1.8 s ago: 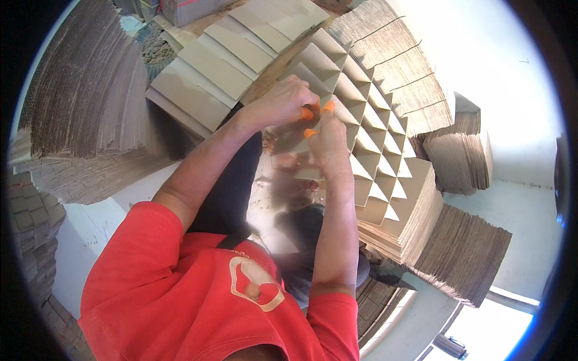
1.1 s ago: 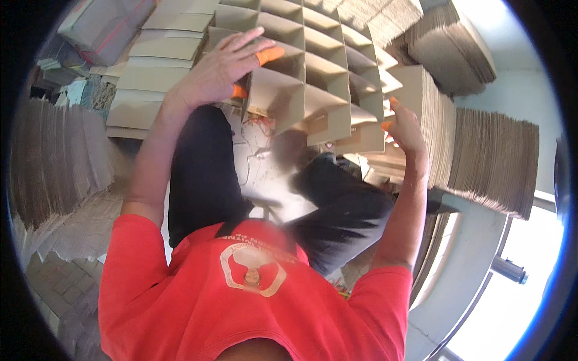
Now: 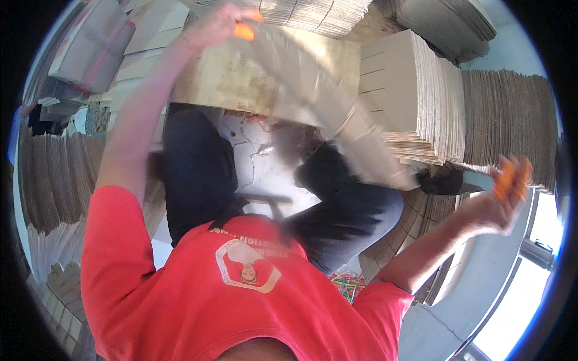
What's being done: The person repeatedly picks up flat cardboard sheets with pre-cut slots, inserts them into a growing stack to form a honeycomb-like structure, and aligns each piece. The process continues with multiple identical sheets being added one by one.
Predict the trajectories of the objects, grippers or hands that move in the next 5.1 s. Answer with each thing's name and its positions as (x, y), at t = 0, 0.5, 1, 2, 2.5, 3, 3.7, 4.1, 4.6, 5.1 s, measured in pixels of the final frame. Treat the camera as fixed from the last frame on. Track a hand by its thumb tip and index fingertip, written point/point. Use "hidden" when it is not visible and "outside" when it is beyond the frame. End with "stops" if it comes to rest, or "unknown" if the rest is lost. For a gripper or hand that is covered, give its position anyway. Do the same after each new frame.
assembled cardboard divider grid: (318, 97) (140, 18) (157, 18) outside stops
short slotted cardboard sheet: (388, 83) (388, 83) (383, 76) (472, 1) outside outside outside outside outside (423, 0)
long slotted cardboard sheet: hidden outside outside outside outside outside (285, 20) (299, 32) (295, 31) (299, 29)
left hand: (245, 29)/(252, 21) outside (178, 34)/(177, 30) outside outside outside (346, 77)/(353, 64) outside outside outside
right hand: (507, 167)/(515, 157) (421, 104)/(447, 95) (412, 115)/(428, 105) (453, 89)/(449, 88) (421, 68)/(416, 61) (418, 71)/(414, 67) (396, 67)/(395, 52) (384, 61)/(385, 47) (385, 61)/(380, 49) (393, 69)/(384, 58)

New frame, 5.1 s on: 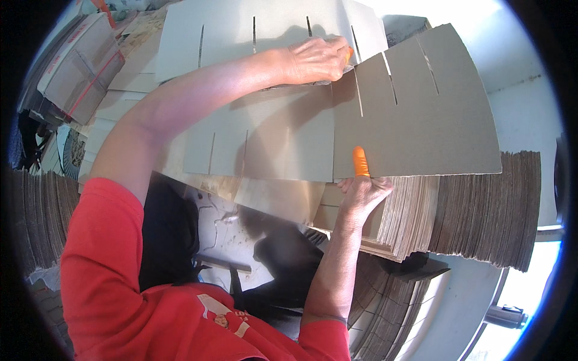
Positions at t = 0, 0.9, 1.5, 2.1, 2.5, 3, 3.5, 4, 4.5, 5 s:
short slotted cardboard sheet: (415, 113) (420, 114) (415, 112) (401, 117) (402, 114) (404, 115) (383, 116) (375, 119) (382, 116) (389, 117)
long slotted cardboard sheet: (262, 135) (263, 154) (261, 177) hidden hidden hidden hidden hidden hidden hidden
long slotted cardboard sheet: (271, 41) (272, 64) (256, 95) (261, 141) (263, 138) (257, 151) hidden hidden hidden hidden
long slotted cardboard sheet: hidden (356, 20) (356, 20) (341, 11) (348, 21) (271, 53) (252, 126) (264, 145) (263, 140) (262, 138)
long slotted cardboard sheet: hidden hidden hidden hidden hidden (359, 27) (359, 27) (347, 19) (350, 18) (267, 38)
left hand: (322, 58)/(335, 50) (324, 104)/(338, 95) (327, 141)/(327, 136) (335, 18)/outside (337, 24)/(340, 10) (326, 93)/(344, 79) (334, 189)/(338, 161) (315, 16)/(319, 8) (343, 7)/outside (320, 51)/(324, 47)
right hand: (363, 172)/(356, 160) (393, 181)/(388, 164) (380, 182)/(377, 170) (375, 181)/(368, 168) (369, 181)/(364, 173) (368, 180)/(361, 161) (371, 179)/(368, 173) (368, 171)/(357, 166) (372, 171)/(366, 171) (380, 169)/(371, 173)

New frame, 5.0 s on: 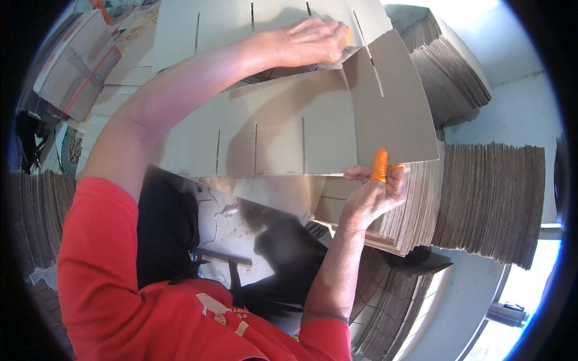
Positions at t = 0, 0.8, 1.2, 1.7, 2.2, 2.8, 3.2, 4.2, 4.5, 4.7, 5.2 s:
short slotted cardboard sheet: (393, 108) (393, 111) (325, 163) (303, 158) (306, 162) (315, 169) (280, 244) stops
long slotted cardboard sheet: hidden hidden (230, 172) (222, 164) (226, 162) (238, 145) (223, 157) (191, 181) (176, 196) stops
long slotted cardboard sheet: hidden hidden (244, 147) (232, 135) (236, 133) (251, 121) (237, 131) (237, 131) (186, 121) (197, 127) (176, 133)
long slotted cardboard sheet: (262, 128) (261, 183) (246, 125) (235, 119) (234, 116) (256, 103) (185, 108) (185, 108) (185, 108) (185, 108) (178, 112)
long slotted cardboard sheet: (266, 27) (259, 107) (258, 84) (221, 97) (220, 100) (253, 83) (142, 113) stops
short slotted cardboard sheet: (332, 199) (332, 199) (332, 199) (332, 199) (332, 199) (367, 172) (373, 165) (307, 146) (298, 145) (296, 140) (268, 149)
left hand: (322, 39)/(325, 36) (326, 138)/(349, 128) (291, 78)/(295, 55) (235, 107)/(245, 88) (234, 75)/(229, 77) (222, 68)/(237, 54) (244, 109)/(252, 83) (249, 171)/(248, 166) (252, 148)/(246, 138) (239, 123)/(238, 120) (235, 127)/(233, 128)
right hand: (384, 161)/(375, 165) (359, 152)/(403, 129) (342, 81)/(337, 76) (348, 109)/(361, 102) (330, 223)/(339, 189) (381, 201)/(399, 195) (398, 192)/(404, 194) (396, 186)/(423, 156) (383, 184)/(410, 153) (382, 184)/(408, 153) (346, 175)/(356, 148)

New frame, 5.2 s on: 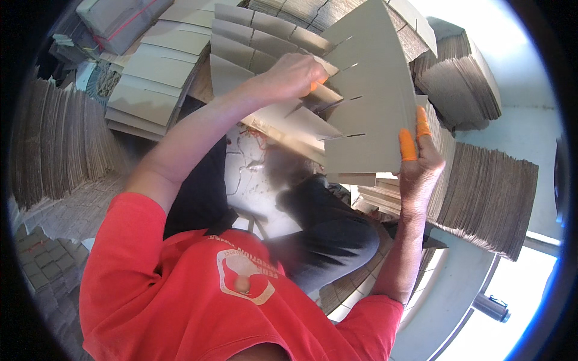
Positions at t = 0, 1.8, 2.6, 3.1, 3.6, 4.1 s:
long slotted cardboard sheet: (275, 113) (275, 113) (275, 113) (275, 113) (263, 114) (257, 114)
long slotted cardboard sheet: (284, 51) (299, 56) stops
short slotted cardboard sheet: (370, 97) (354, 104) (335, 111) stops
short slotted cardboard sheet: hidden (408, 119) (404, 134) (455, 137) (372, 70) (350, 67)
left hand: (308, 81)/(308, 81) (309, 123)/(311, 114) (315, 121)/(323, 106) (284, 103)/(289, 84) (281, 106)/(286, 103) (281, 103)/(285, 101)
right hand: (405, 134)/(414, 117) (369, 138)/(382, 103) (410, 167)/(426, 163) (445, 186)/(457, 183) (413, 145)/(439, 112) (392, 131)/(410, 99)

